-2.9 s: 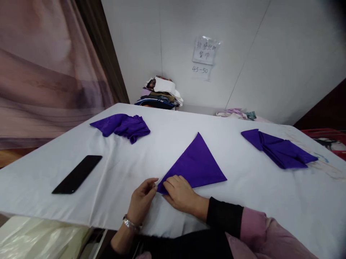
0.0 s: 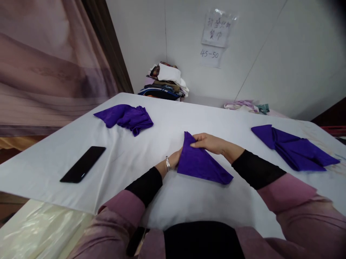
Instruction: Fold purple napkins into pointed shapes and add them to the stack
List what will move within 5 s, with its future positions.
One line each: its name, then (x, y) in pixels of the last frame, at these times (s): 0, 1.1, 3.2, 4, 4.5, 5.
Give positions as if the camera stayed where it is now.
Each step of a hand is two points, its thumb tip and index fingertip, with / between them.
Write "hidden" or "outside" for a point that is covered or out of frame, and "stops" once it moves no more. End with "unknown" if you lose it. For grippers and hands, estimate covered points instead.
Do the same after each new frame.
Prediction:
purple cloth napkin: (201, 163) (199, 160) (198, 155) stops
left hand: (189, 147)/(191, 154) (186, 138)/(186, 140) (188, 132)/(185, 134) stops
right hand: (192, 148)/(189, 147) (188, 139)/(185, 136) (232, 175)/(230, 168) (233, 176)/(231, 178) (233, 176)/(228, 174) (230, 176)/(225, 171)

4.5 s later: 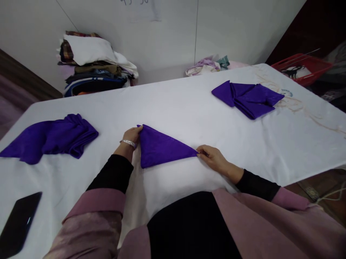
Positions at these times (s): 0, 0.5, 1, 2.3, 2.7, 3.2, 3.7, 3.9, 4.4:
purple cloth napkin: (161, 149) (162, 149) (162, 150) (165, 150) (166, 151) (165, 150) (162, 146) (162, 140) (177, 145)
right hand: (200, 154)/(196, 153) (197, 155)/(193, 152) (197, 157)/(193, 155) (198, 159)/(199, 162) (200, 160)/(202, 165) (195, 158)/(200, 159) (195, 156)/(200, 157) (197, 147)/(202, 147) (213, 142)/(206, 142)

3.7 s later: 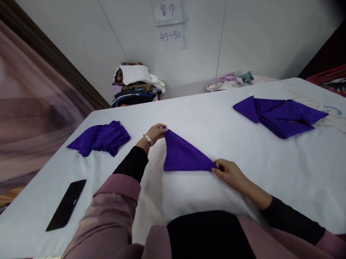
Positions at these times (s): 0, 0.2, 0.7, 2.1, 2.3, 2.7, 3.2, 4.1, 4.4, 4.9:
purple cloth napkin: (182, 155) (182, 149) (196, 156) stops
left hand: (170, 130)/(167, 128) (165, 124)/(164, 119) (170, 165)/(173, 163) (194, 169)/(195, 163) (195, 170)/(196, 166) (195, 169)/(195, 168) (192, 167)/(193, 166) (187, 172)/(192, 170) stops
right hand: (213, 169)/(219, 172) (217, 161)/(222, 162) (234, 158)/(226, 157) (215, 167)/(211, 164) (215, 167)/(212, 166) (215, 167)/(212, 169) (216, 164)/(212, 165) (215, 170)/(206, 166) (189, 186)/(186, 164) (216, 182)/(214, 161)

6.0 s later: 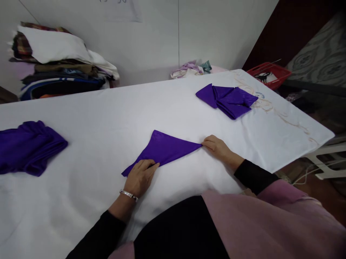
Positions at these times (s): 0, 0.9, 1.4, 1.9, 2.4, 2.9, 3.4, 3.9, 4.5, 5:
right hand: (205, 144)/(200, 146) (202, 144)/(201, 146) (203, 141)/(203, 142) (207, 145)/(206, 142) (203, 147)/(200, 149) (205, 146)/(204, 148) (206, 144)/(204, 147) (206, 148)/(206, 151) (190, 156)/(193, 141) (164, 172)/(162, 150)

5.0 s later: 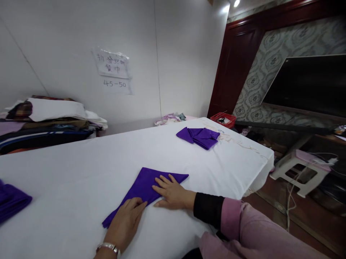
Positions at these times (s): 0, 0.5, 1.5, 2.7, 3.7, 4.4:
purple cloth napkin: (146, 186) (150, 186) (153, 190) stops
left hand: (144, 209)/(152, 206) (129, 219)/(136, 214) (103, 229)/(109, 216) (110, 227)/(119, 216) (109, 229)/(110, 233) (108, 229)/(108, 235)

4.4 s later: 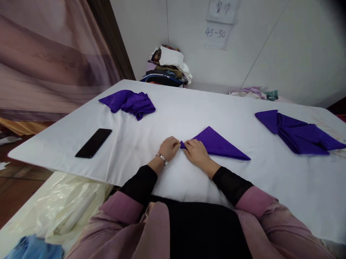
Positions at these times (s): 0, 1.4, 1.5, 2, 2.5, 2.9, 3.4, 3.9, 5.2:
purple cloth napkin: (213, 144) (211, 144) (211, 144) (210, 145) (210, 144) (210, 144) (209, 143) (207, 148) (208, 169)
left hand: (179, 144)/(179, 147) (183, 145)/(179, 143) (183, 145)/(179, 142) (183, 145)/(180, 141) (183, 145)/(180, 141) (183, 144)/(180, 141) (182, 146)/(179, 142) (185, 159)/(182, 153) (217, 163)/(228, 161)
right hand: (184, 149)/(183, 145) (188, 147)/(185, 145) (188, 146)/(185, 145) (186, 148)/(184, 146) (187, 148)/(183, 144) (185, 149)/(182, 144) (189, 159)/(187, 148) (192, 170)/(190, 155) (213, 185)/(217, 192)

